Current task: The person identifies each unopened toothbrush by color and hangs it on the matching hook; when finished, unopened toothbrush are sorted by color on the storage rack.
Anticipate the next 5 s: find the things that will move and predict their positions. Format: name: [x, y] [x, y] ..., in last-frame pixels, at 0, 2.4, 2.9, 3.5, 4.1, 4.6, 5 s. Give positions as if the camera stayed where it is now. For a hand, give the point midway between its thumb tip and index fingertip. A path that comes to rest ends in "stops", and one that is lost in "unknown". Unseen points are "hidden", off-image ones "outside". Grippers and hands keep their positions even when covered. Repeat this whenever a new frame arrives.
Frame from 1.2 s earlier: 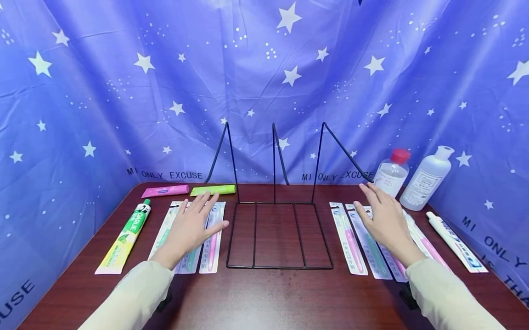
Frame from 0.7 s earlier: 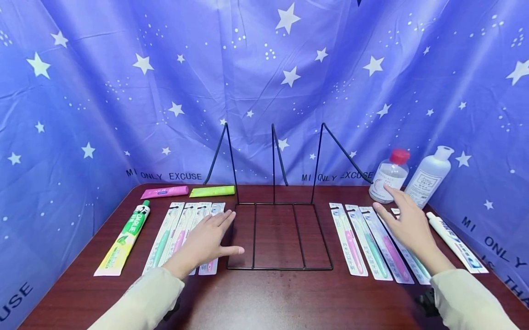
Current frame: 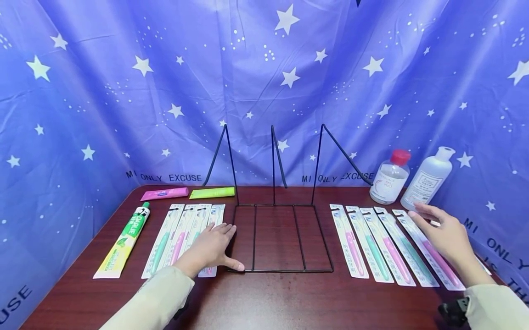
packaged pink toothbrush: [428, 248] hidden [425, 228] [408, 213] [384, 232] [367, 226] [350, 209]

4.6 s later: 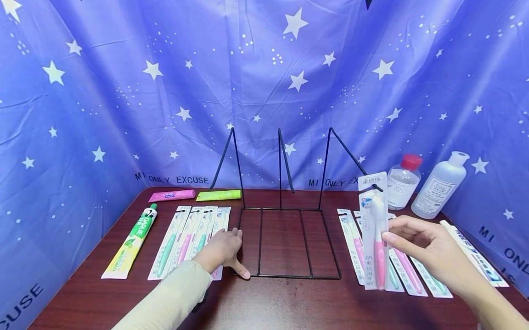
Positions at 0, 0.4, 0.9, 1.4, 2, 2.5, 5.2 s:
packaged pink toothbrush: [376, 233] [358, 215] [342, 191] [331, 176] [328, 169] [326, 165] [326, 165]
packaged green toothbrush: [422, 264] [422, 264] [422, 264] hidden hidden hidden [420, 252]
right hand: [390, 236] [372, 214] [355, 190] [342, 174] [338, 169] [344, 163] [426, 244]

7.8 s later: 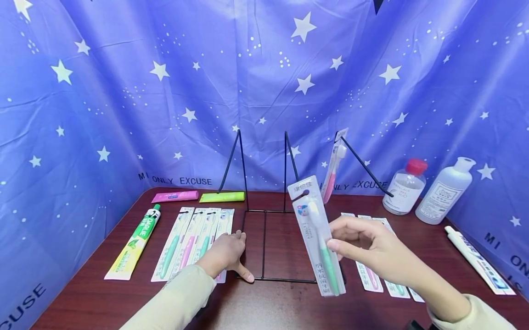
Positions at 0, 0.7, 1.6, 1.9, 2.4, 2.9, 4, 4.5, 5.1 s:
packaged green toothbrush: [317, 237] [306, 231] [290, 187] [287, 179] [286, 173] [287, 169] stops
packaged pink toothbrush: [416, 292] [416, 292] [416, 292] [416, 292] [416, 292] [416, 292] [416, 292] [416, 292] [407, 260]
right hand: [335, 245] [319, 233] [298, 186] [294, 179] [293, 174] [296, 175] [399, 213] [414, 242] [405, 247]

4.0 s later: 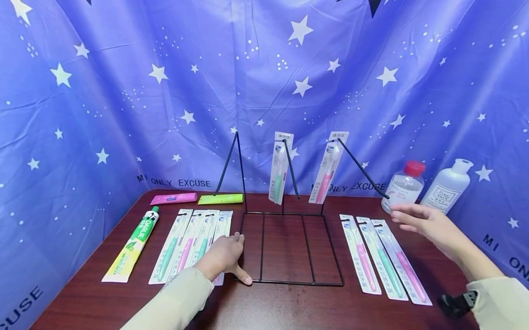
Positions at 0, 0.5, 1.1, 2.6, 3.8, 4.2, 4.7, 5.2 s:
packaged pink toothbrush: [401, 260] [401, 260] [404, 261] [427, 233] [360, 214] [344, 192] [336, 178] [334, 173]
right hand: [397, 215] [412, 243] [403, 249] [438, 238] [372, 211] [356, 191] [345, 177] [348, 175]

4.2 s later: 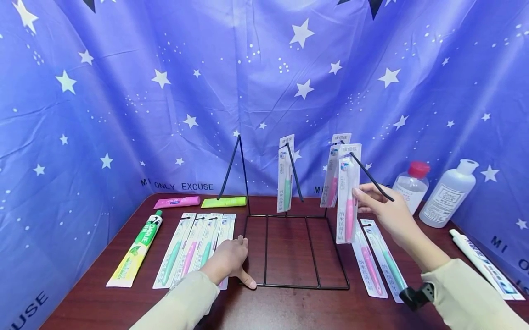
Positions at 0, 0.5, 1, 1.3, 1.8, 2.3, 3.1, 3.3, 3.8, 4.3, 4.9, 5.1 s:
packaged pink toothbrush: [348, 194] [338, 180] [336, 175] stops
packaged green toothbrush: [387, 260] [387, 260] [387, 260] [387, 260] [387, 260] [387, 260] [391, 259] [395, 256] [401, 254] [404, 246] [370, 248] [357, 248]
right hand: [360, 192] [348, 179] [352, 177] [380, 186] [400, 224] [391, 245] [391, 249] [393, 248] [403, 243] [412, 236] [382, 243] [371, 246]

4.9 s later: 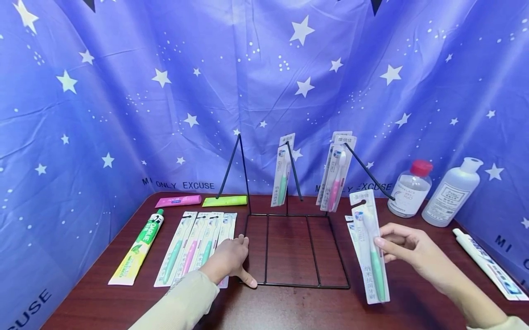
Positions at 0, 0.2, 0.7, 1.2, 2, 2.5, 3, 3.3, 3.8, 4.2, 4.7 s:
packaged green toothbrush: [370, 247] [357, 248] [323, 252] [310, 240] [294, 201] [288, 185] [286, 179] stops
right hand: [383, 242] [371, 245] [341, 252] [321, 238] [303, 199] [296, 182] [293, 178] [292, 176] [307, 183] [348, 196] [377, 218]

